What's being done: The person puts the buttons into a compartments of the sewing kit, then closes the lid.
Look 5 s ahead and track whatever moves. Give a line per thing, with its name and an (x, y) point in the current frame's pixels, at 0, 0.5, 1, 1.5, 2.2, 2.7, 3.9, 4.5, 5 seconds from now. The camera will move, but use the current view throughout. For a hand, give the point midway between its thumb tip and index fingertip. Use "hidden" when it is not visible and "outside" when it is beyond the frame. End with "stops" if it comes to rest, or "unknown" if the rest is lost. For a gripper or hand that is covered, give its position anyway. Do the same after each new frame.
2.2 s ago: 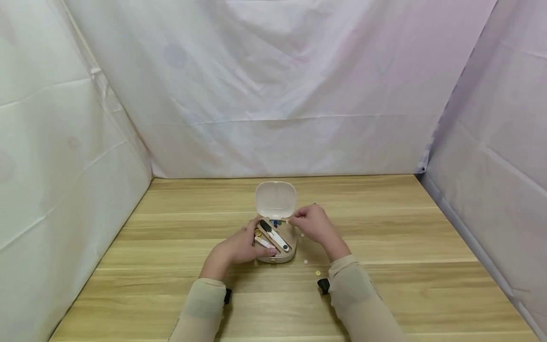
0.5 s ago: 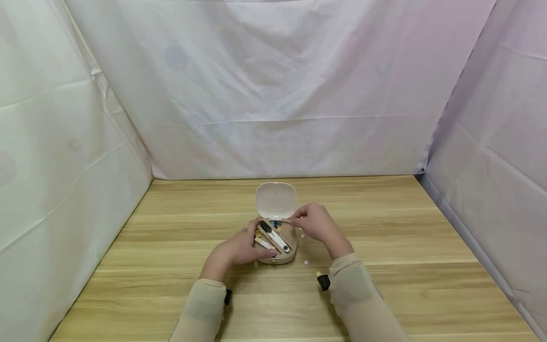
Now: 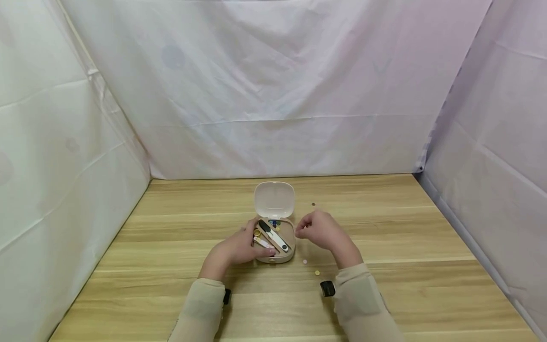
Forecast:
right hand: (298, 236) (305, 247) (316, 273) (319, 276) (319, 273) (322, 271) (301, 238) (286, 229) (285, 231)

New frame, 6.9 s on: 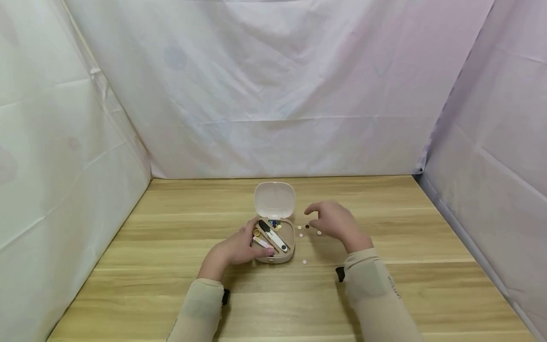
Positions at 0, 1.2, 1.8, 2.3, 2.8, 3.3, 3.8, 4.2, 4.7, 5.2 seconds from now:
white button: (319, 232) (319, 232) (318, 233) (315, 234) (307, 226) (293, 225) (282, 231) stops
right hand: (310, 220) (321, 235) (323, 237) (322, 236) (312, 227) (296, 229) (284, 236) (282, 232) (286, 233) (298, 223)

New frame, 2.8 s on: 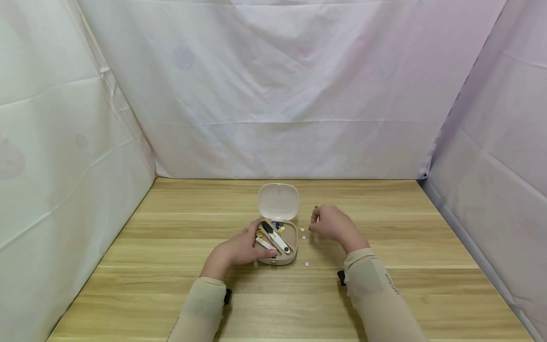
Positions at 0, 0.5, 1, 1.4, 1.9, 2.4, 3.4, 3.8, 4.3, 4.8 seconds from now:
white button: (310, 228) (296, 227) (285, 232) stops
pale pink button: (303, 237) (303, 237) (303, 237) (303, 237) (303, 237) (303, 237) (303, 237) (304, 238) (305, 229) (301, 224)
right hand: (315, 229) (300, 231) (288, 237) (286, 234) (289, 235) (302, 224) (306, 241) (308, 240) (310, 231) (305, 227)

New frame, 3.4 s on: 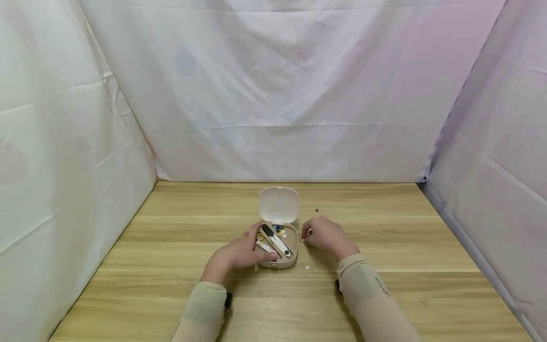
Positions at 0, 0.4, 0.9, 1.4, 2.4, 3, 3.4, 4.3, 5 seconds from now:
pale pink button: (303, 239) (304, 241) (305, 231) (301, 227) (290, 228) stops
right hand: (306, 244) (308, 242) (310, 234) (305, 229) (291, 232) (292, 231) (297, 233) (301, 253) (307, 263)

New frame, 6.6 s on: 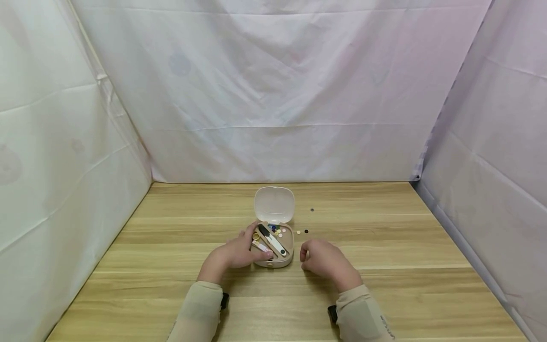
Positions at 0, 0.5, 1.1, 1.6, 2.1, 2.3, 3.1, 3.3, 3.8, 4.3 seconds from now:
pink button: (302, 264) (299, 257) (295, 248) (286, 236) (283, 237) stops
right hand: (305, 268) (306, 271) (296, 253) (288, 240) (284, 241) (284, 241) (286, 234) (288, 232) (294, 229) (300, 229)

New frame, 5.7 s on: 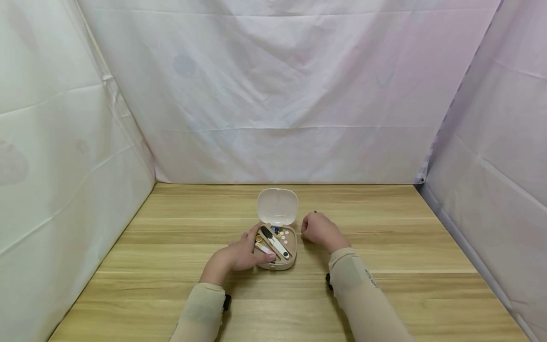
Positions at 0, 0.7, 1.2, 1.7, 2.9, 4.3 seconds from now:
cream button: (302, 235) (303, 237) (306, 237) (305, 238) (290, 238) (289, 238)
right hand: (304, 237) (307, 240) (310, 240) (308, 241) (292, 243) (304, 227)

